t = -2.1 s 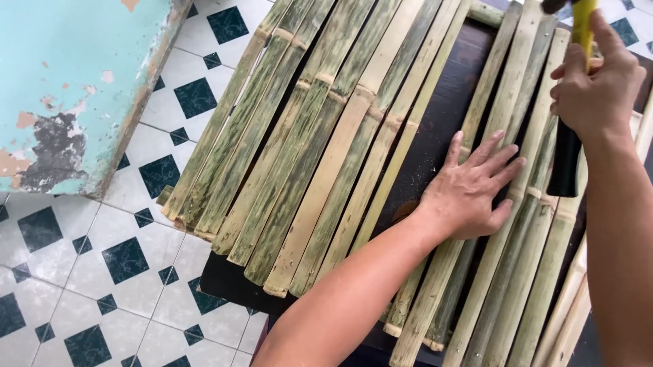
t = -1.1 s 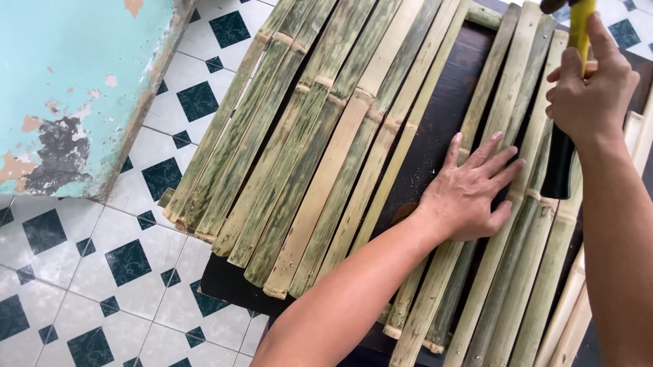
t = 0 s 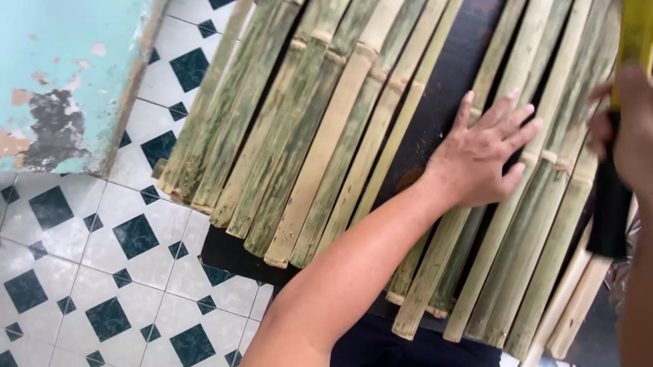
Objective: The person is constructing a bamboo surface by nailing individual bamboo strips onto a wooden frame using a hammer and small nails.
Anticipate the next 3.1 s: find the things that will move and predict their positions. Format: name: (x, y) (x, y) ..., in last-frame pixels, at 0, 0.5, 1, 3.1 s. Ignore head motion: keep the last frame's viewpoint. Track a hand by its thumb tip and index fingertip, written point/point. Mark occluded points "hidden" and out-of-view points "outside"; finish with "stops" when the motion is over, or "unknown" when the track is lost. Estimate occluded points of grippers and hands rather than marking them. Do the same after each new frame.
claw hammer with yellow and black handle: (625, 102) (489, 359) outside outside
left hand: (526, 168)/(543, 121) (530, 171)/(549, 124) (526, 169)/(546, 126) (558, 243)/(546, 181)
right hand: (626, 62)/(592, 91) outside outside/(466, 363) outside

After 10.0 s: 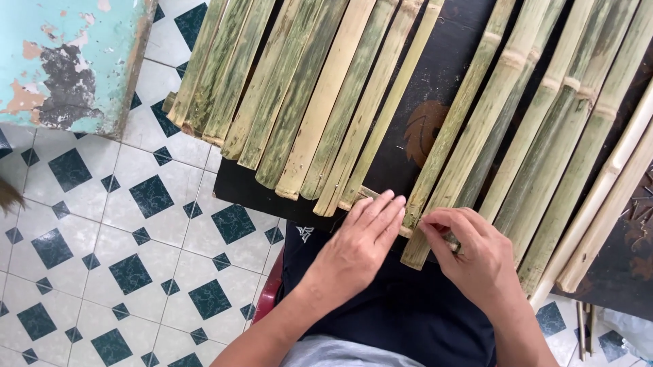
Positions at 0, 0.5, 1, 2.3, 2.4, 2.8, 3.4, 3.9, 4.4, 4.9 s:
left hand: (382, 233)/(405, 210) (392, 237)/(400, 212) (391, 225)/(401, 206) (377, 229)/(407, 198) (373, 230)/(405, 198) (439, 191)/(436, 147) (513, 98)/(489, 57) (531, 78)/outside (528, 24)/outside (462, 88)/(510, 33)
right hand: (423, 225)/(426, 221) (415, 224)/(416, 219) (410, 227)/(410, 220) (424, 220)/(426, 213) (425, 219)/(427, 212) (540, 99)/(519, 118) outside outside outside outside

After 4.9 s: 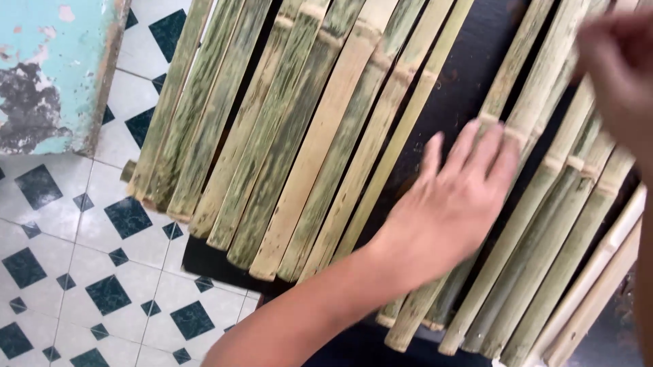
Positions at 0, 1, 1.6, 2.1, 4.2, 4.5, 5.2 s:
small metal nail: hidden (391, 332) (386, 323) (383, 319) (398, 319) (394, 320) (391, 318)
left hand: (455, 188)/(512, 139) (374, 363)/(370, 344) (366, 353)/(366, 338) (372, 339)/(374, 331) (391, 336)/(394, 331) (388, 337)/(392, 330) (382, 334)/(385, 324)
right hand: (586, 27)/(586, 33) (391, 348)/(395, 341) (387, 340)/(402, 344) (384, 339)/(397, 340) unknown

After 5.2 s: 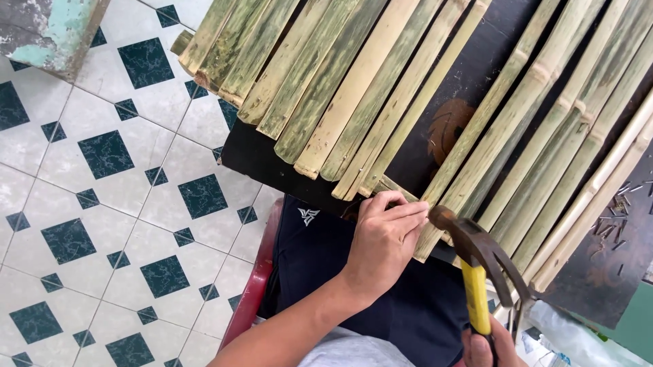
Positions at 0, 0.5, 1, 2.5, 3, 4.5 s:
claw hammer with yellow and black handle: (477, 304) (486, 309) (479, 307) (490, 319) (472, 305) (483, 314)
left hand: (426, 219)/(430, 208) (420, 216)/(429, 205) (406, 207)/(418, 181) (405, 219)/(429, 177) (400, 216)/(429, 177) (399, 216)/(430, 179)

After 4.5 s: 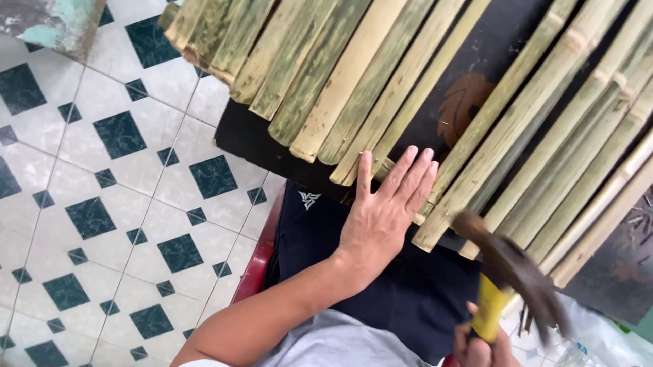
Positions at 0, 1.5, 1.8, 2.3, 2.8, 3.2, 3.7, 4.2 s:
claw hammer with yellow and black handle: (490, 311) (493, 301) (493, 291) (499, 299) (487, 299) (501, 308) (512, 324) (480, 301)
left hand: (402, 205)/(436, 166) (526, 95)/(616, 84) (520, 134)/(554, 89) (518, 134)/(554, 93) (520, 143)/(552, 94) (515, 142)/(551, 95) (511, 139)/(549, 93) (509, 138)/(547, 94)
right hand: (480, 336)/(472, 308) (482, 318)/(481, 297) (483, 308)/(479, 290) (492, 316)/(491, 296) (478, 320)/(486, 305) (490, 321)/(497, 303) (488, 327)/(489, 318) (465, 311)/(474, 300)

